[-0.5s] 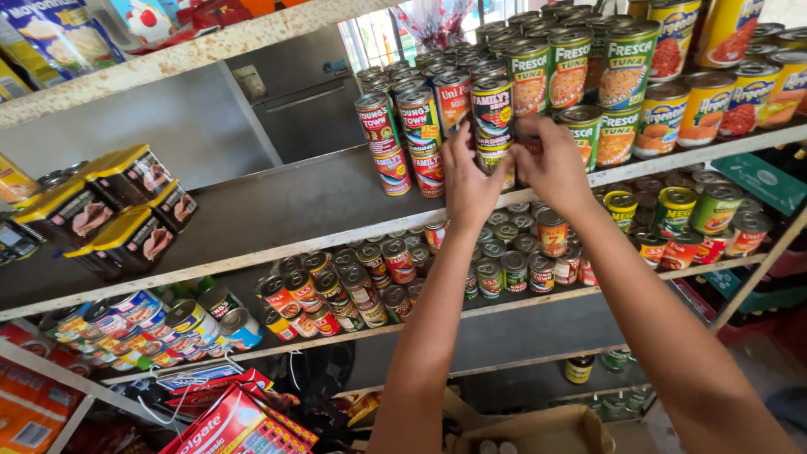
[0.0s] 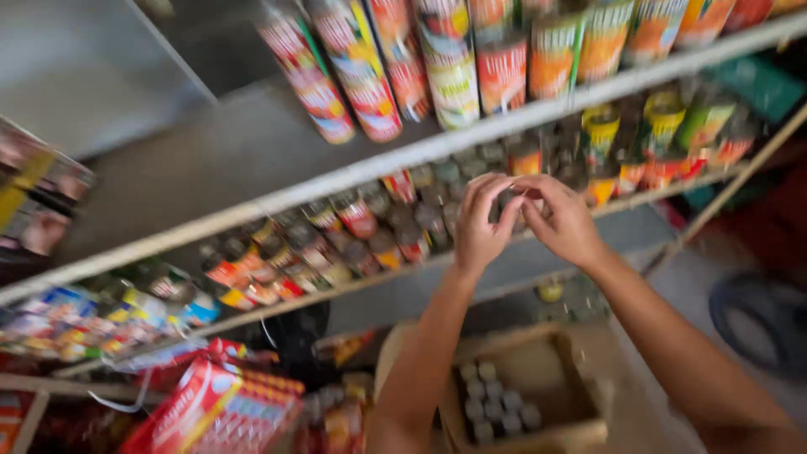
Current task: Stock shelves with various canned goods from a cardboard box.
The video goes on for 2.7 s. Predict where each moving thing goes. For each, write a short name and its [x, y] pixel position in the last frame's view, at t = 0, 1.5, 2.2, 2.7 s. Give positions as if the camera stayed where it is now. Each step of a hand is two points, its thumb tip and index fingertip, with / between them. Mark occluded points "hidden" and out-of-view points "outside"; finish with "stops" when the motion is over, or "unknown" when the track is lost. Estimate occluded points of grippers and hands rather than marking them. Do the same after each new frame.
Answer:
small yellow and red 555 can: hidden [535, 357] [500, 72] [369, 68]
left hand: [521, 199]/[509, 179] [540, 377]/[529, 348] [528, 116]/[481, 61] [384, 102]/[350, 74]
right hand: [522, 204]/[519, 184] [536, 369]/[533, 342] [524, 101]/[545, 29] [401, 108]/[390, 63]

